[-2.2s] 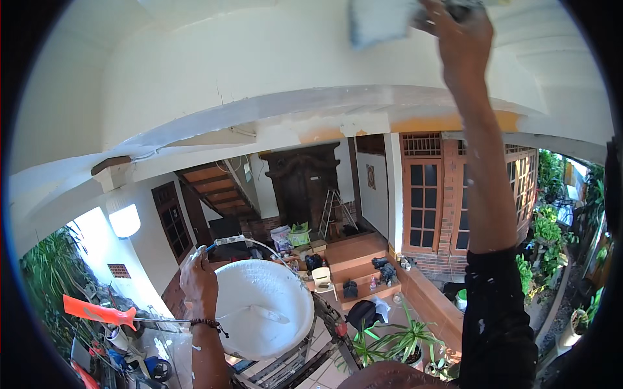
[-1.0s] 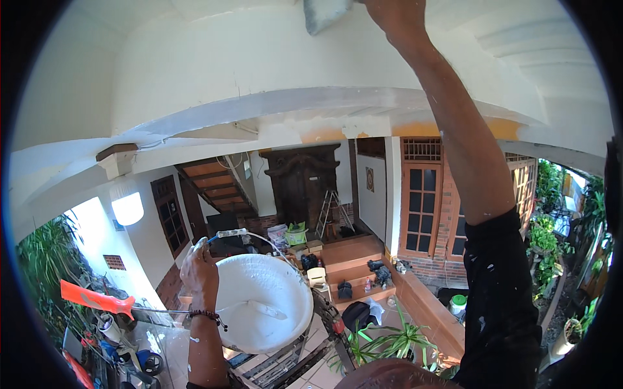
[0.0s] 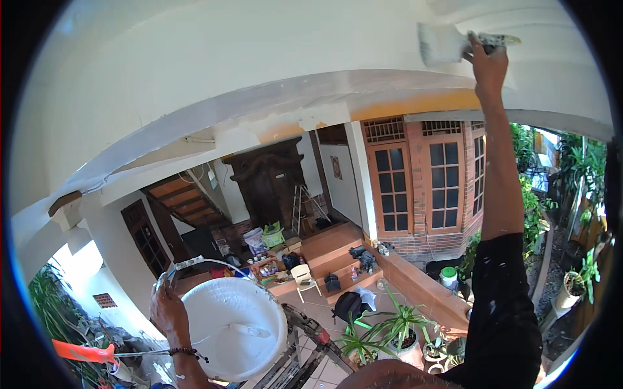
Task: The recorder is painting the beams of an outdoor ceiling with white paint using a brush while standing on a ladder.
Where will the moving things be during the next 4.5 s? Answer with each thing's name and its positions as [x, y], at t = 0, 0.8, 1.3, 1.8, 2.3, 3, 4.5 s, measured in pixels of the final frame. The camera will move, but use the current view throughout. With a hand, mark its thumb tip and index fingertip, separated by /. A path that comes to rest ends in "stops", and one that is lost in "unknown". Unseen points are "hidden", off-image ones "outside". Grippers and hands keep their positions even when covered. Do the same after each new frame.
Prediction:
wide paint brush: [461, 44] [301, 22] [457, 29] [246, 12] [468, 29] [270, 179] [246, 346]
right hand: [471, 34]/[478, 38] outside [454, 17]/[466, 12] outside [468, 19]/[479, 21] [286, 189]/[275, 168] [250, 350]/[227, 341]

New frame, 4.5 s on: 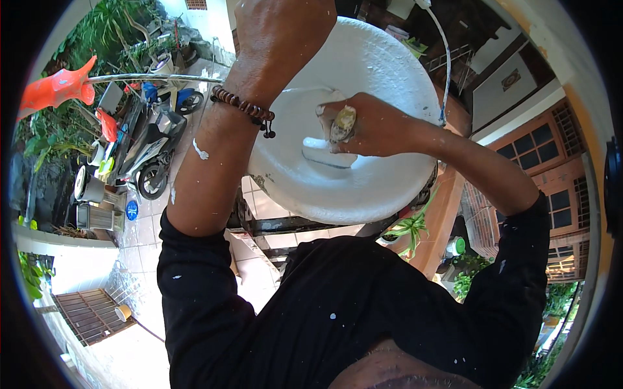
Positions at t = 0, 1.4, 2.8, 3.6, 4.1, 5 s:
wide paint brush: [336, 139] [550, 194] hidden hidden hidden hidden
white paint bucket: [341, 122] [333, 105] [366, 89] [370, 89] [363, 86] [370, 92]
right hand: [335, 149]/[318, 112] [555, 219]/[557, 210] unknown

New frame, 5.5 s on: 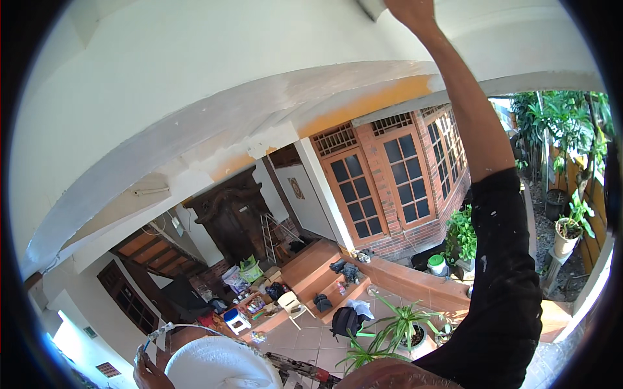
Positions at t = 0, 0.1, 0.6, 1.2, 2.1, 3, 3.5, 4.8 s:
wide paint brush: [373, 7] [356, 9] [417, 25] [439, 37] [411, 66] [387, 247] [420, 168] [359, 138]
white paint bucket: [222, 369] [221, 369] [224, 365] [222, 366] [220, 385] outside [223, 388] [212, 379]
left hand: [145, 356]/[144, 350] [145, 356]/[143, 349] [144, 357]/[142, 350] [145, 357]/[141, 351] [140, 357]/[135, 350] [140, 360]/[136, 354] [136, 363]/[129, 354] [137, 365]/[137, 354]
right hand: outside outside [432, 14]/[436, 13] [439, 35]/[446, 31] [428, 78]/[432, 62] [398, 243]/[401, 240] [440, 175]/[434, 169] [367, 163]/[369, 153]

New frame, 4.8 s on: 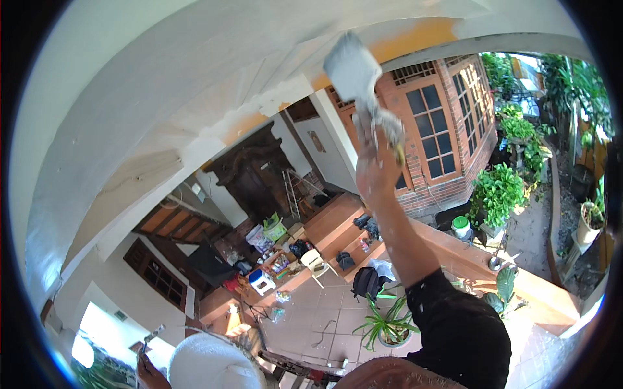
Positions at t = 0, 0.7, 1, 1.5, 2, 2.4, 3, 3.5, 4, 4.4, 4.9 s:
wide paint brush: [365, 95] [425, 264] [467, 282] [474, 130] [454, 31] [423, 38] [343, 251] [308, 294] [163, 185] [318, 104] [114, 245]
white paint bucket: [214, 368] [222, 370] [224, 367] [221, 363] [216, 362] [219, 364] [229, 382] stops
left hand: [145, 360]/[145, 349] [144, 360]/[143, 352] [146, 360]/[141, 353] [144, 358]/[143, 351] [143, 358]/[141, 348] [145, 357]/[141, 351] [151, 355]/[148, 350] [156, 355]/[155, 350] stops
right hand: [377, 130]/[380, 115] [420, 264]/[427, 260] [468, 271]/[471, 271] [480, 145]/[475, 135] [445, 45]/[442, 43] [412, 59]/[408, 54] [348, 287]/[346, 275] [321, 322]/[320, 312] [200, 205]/[191, 192] [302, 146]/[303, 131] [147, 281]/[140, 271]

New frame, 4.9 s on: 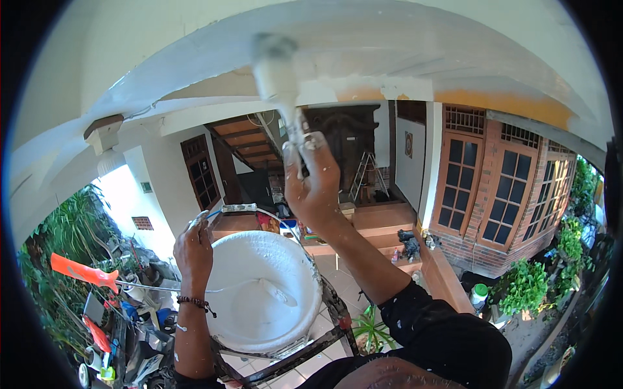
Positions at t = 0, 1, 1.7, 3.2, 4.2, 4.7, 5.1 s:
wide paint brush: [285, 102] [303, 113] [513, 120] [366, 270] [374, 279] [388, 220] [284, 276]
paint roller with orange handle: [136, 285] [134, 288] [136, 289] [142, 293] [142, 292] [138, 298] [135, 289]
right hand: [295, 150]/[294, 138] [333, 149]/[332, 143] [502, 133]/[503, 127] [365, 277]/[366, 272] [376, 272]/[377, 256] [405, 220]/[406, 216] [293, 278]/[285, 256]

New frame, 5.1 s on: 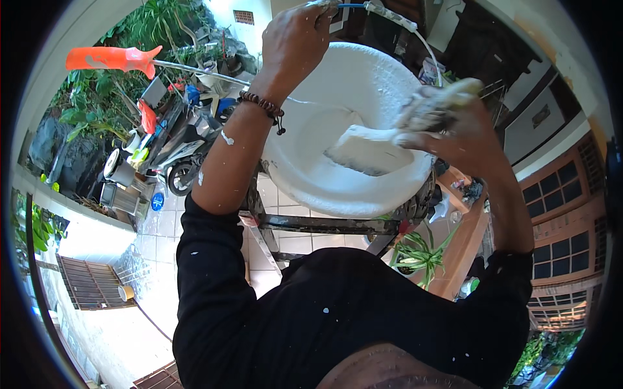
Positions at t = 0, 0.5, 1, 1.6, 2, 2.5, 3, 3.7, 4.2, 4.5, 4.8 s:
wide paint brush: [399, 134] [341, 146] [363, 91] [451, 66] hidden hidden hidden hidden hidden hidden hidden
white paint bucket: [346, 131] [353, 135] [352, 129] [353, 130] [350, 120] [354, 119] [352, 113] [351, 117] [348, 121] [352, 119] [355, 117]
paint roller with orange handle: [190, 69] [191, 67] [194, 64] [212, 71] [215, 64] [222, 60] [216, 56] [219, 55] [217, 59] [224, 57] [229, 54]
left hand: [330, 13]/[329, 7] [335, 13]/[334, 9] [333, 12]/[335, 12] [334, 24]/[339, 17] [331, 19]/[332, 14] [333, 17]/[337, 14] [329, 21]/[332, 15] [330, 19]/[335, 14] [327, 18]/[328, 17] [333, 16]/[336, 16] [335, 13]/[337, 15]
right hand: [409, 144]/[415, 112] [342, 157]/[339, 139] [363, 107]/[365, 86] [469, 75]/[477, 56] unknown

